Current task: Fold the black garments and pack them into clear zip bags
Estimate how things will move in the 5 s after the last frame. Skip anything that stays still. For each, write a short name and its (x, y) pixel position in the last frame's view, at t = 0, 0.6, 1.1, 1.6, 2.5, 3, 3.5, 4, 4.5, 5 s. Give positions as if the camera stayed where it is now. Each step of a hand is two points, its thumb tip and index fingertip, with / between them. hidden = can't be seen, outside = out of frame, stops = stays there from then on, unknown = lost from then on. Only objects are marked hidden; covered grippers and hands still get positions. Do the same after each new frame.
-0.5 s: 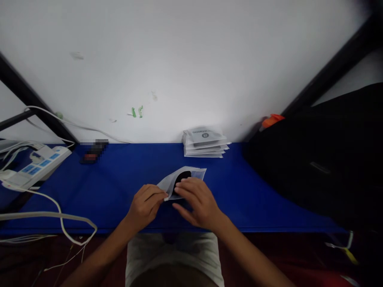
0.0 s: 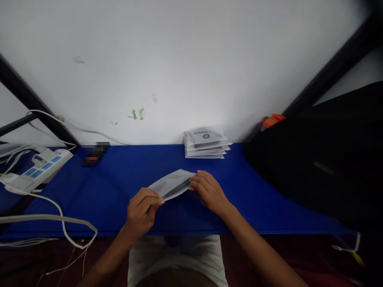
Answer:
clear zip bag with logo: (174, 184) (175, 187) (204, 133) (208, 133) stops
left hand: (160, 199)/(163, 202) (165, 202)/(169, 200) (167, 200)/(169, 192) (167, 177)/(168, 170) (171, 169)/(167, 157) (170, 169)/(167, 157) unknown
right hand: (191, 187)/(186, 186) (193, 189)/(176, 179) (216, 145)/(204, 133) (204, 154)/(191, 139) (171, 173)/(170, 161) stops

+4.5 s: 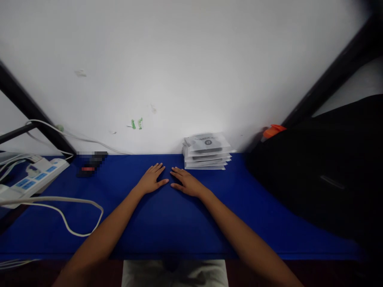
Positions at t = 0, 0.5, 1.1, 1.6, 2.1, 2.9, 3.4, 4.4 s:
clear zip bag with logo: (208, 143) (208, 143) (208, 143) (208, 143) (208, 143) (211, 145) (198, 150) (154, 171)
right hand: (171, 186)/(169, 173) (171, 186)/(169, 173) (171, 186)/(169, 173) (173, 182)/(169, 173) (213, 161)/(207, 149) (215, 156)/(209, 146) (203, 162)/(195, 156) (176, 177)/(177, 180)

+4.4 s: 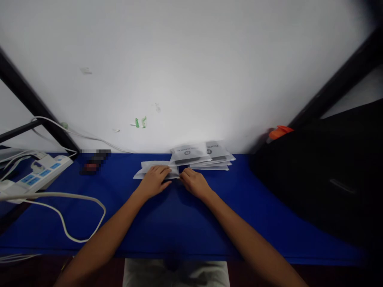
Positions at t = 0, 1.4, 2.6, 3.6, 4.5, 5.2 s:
black garment: hidden (171, 174) (170, 187) (182, 193) (176, 201) (175, 197)
clear zip bag with logo: (157, 170) (170, 167) (167, 166) stops
left hand: (169, 180)/(172, 172) (158, 171)/(157, 170) (156, 175)/(159, 168) (186, 204)/(180, 178) (150, 203)/(156, 191) (154, 184)/(153, 181)
right hand: (180, 177)/(180, 179) (190, 174)/(182, 171) (186, 194)/(174, 193) (187, 195)/(182, 181) (212, 213)/(202, 199) (200, 184)/(197, 178)

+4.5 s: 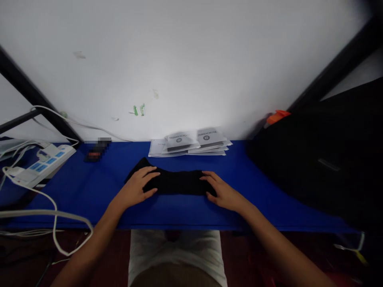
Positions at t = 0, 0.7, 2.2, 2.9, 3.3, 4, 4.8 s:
black garment: (175, 182) (173, 179) (161, 212) stops
clear zip bag with logo: (180, 141) (180, 141) (169, 159) (166, 178) (174, 178) (176, 178) (171, 169)
left hand: (151, 184)/(156, 174) (154, 168)/(154, 166) (156, 191)/(154, 175) (168, 195)/(171, 200) (156, 186)/(157, 191) (166, 184)/(167, 186) (157, 169)/(169, 159)
right hand: (208, 193)/(199, 181) (197, 167)/(194, 162) (178, 167)/(172, 165) (185, 197)/(173, 195) (193, 194)/(183, 192) (192, 199)/(181, 195) (184, 207)/(175, 201)

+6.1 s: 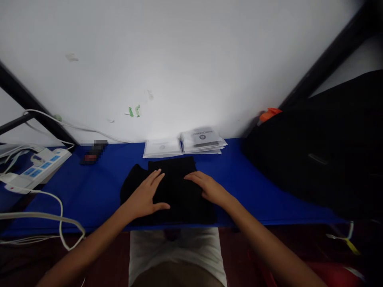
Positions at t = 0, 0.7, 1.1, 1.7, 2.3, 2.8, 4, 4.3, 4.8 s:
black garment: (175, 186) (171, 183) (168, 183) (169, 182) (170, 182) (171, 176) (170, 186) (172, 189) (172, 189)
left hand: (169, 206)/(166, 175) (152, 183)/(154, 169) (148, 179)/(152, 173) (121, 189)/(117, 181) (148, 180)/(152, 179) (152, 164)/(152, 156) (147, 190)/(147, 186) (156, 198)/(147, 177) (160, 203)/(152, 181)
right hand: (203, 189)/(183, 179) (198, 187)/(184, 172) (195, 187)/(182, 185) (206, 182)/(193, 179) (200, 192)/(192, 177) (193, 153)/(190, 151) (189, 198)/(191, 199) (177, 200)/(178, 182) (197, 178)/(194, 172)

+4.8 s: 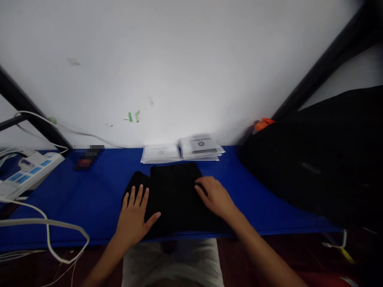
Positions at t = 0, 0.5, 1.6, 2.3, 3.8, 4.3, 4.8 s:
clear zip bag with logo: (201, 143) (201, 143) (171, 185) (177, 183) (172, 159) (162, 152) (161, 153)
black garment: hidden hidden hidden (177, 186) (185, 221) (181, 199) (171, 197)
left hand: (157, 211)/(149, 188) (158, 212)/(148, 188) (193, 201)/(193, 200) (149, 193)/(153, 193) (153, 157)/(162, 151) (169, 165)/(168, 153) (162, 187)/(171, 177)
right hand: (196, 185)/(193, 179) (202, 148)/(196, 146) (201, 201)/(192, 199) (209, 192)/(208, 200) (186, 222)/(177, 221) (192, 205)/(178, 204) (200, 208)/(178, 193)

